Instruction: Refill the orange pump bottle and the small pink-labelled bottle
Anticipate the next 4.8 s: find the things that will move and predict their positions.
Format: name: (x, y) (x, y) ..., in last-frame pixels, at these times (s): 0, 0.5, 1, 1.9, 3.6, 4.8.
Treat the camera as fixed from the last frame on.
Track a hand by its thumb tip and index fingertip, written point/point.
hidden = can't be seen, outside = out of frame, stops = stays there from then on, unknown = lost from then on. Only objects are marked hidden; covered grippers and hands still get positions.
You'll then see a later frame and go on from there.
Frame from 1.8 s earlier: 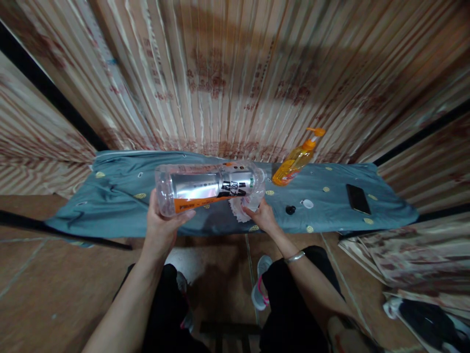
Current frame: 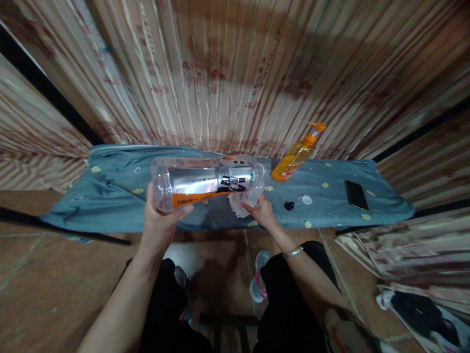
right hand: (243, 204)/(250, 190) (243, 203)/(250, 191) (242, 204)/(250, 191) (243, 203)/(250, 191) (243, 203)/(250, 191) (247, 211)/(253, 201)

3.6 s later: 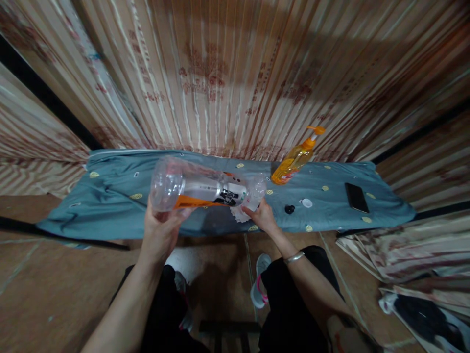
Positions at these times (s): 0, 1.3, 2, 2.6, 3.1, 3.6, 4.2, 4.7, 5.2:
large clear bottle with orange and silver label: (204, 188) hidden (195, 174) (192, 169) (191, 155) (194, 150) (194, 143) (193, 137) (194, 133)
small clear pink-labelled bottle: (255, 193) (256, 199) (260, 194) (249, 193) (243, 192) stops
right hand: (243, 207)/(250, 194) (248, 215)/(253, 204) (250, 208)/(256, 199) (239, 208)/(246, 197) (235, 207)/(241, 196) stops

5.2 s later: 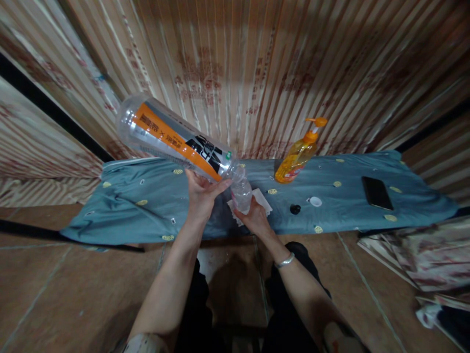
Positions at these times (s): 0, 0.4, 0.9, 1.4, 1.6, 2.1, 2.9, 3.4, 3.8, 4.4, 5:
large clear bottle with orange and silver label: (178, 140) (178, 137) (178, 134) (178, 133) (178, 133) (181, 130) (185, 124) (188, 164) (192, 179) (174, 169) (179, 162)
small clear pink-labelled bottle: (242, 193) (242, 193) (242, 193) (242, 193) (242, 193) (242, 194) (242, 195) (245, 195) (248, 194) (252, 190) (252, 189)
left hand: (234, 180)/(201, 150) (235, 181)/(201, 151) (239, 180)/(203, 150) (241, 181)/(205, 149) (241, 181)/(205, 148) (243, 182)/(205, 147) (248, 185)/(208, 147) (205, 169)/(202, 170) (178, 179)/(200, 173) (160, 174)/(196, 172) (161, 169)/(193, 170)
right hand: (236, 210)/(242, 196) (236, 210)/(242, 196) (235, 210)/(242, 196) (236, 210)/(241, 197) (236, 210)/(242, 196) (236, 210)/(242, 196) (236, 211)/(242, 196) (236, 210)/(245, 196) (237, 209)/(246, 197) (243, 204)/(252, 194) (243, 204)/(252, 194)

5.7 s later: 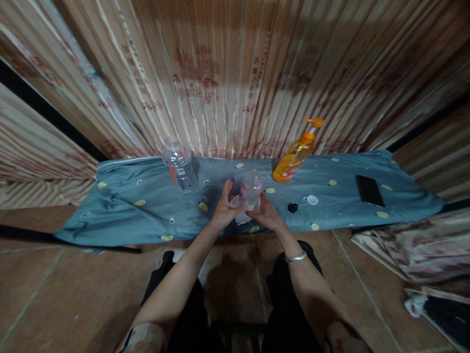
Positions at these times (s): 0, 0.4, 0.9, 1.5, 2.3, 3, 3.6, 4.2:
small clear pink-labelled bottle: (250, 190) (246, 188) (210, 191) (204, 194) (185, 191) (197, 189) (222, 201) (227, 200)
white paper tissue: (242, 216) (242, 216) (229, 210) (223, 221) (193, 233) (195, 260) (209, 240) (228, 211)
left hand: (249, 207)/(232, 180) (256, 203)/(242, 179) (222, 208)/(208, 188) (217, 207)/(201, 188) (199, 200)/(178, 182) (210, 202)/(193, 184) (233, 215)/(219, 193) (236, 222)/(225, 196)
right hand: (248, 211)/(252, 186) (252, 207)/(249, 194) (225, 223)/(228, 205) (234, 217)/(228, 207) (214, 226)/(202, 220) (212, 250)/(200, 249) (229, 187)/(217, 188) (238, 176)/(223, 184)

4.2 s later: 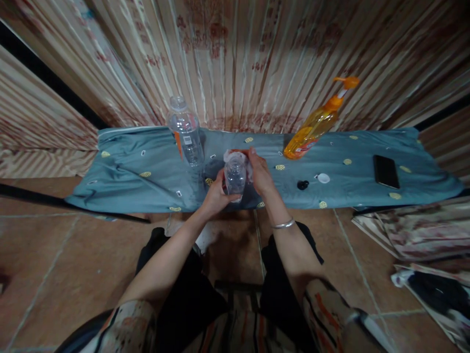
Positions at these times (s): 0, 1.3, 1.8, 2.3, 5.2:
white paper tissue: (249, 171) (250, 176) (246, 185) (243, 182) (249, 221)
right hand: (250, 145)/(232, 155) (257, 172)/(249, 157) (242, 191)/(250, 174) (229, 196)/(248, 175) (243, 202)/(241, 213)

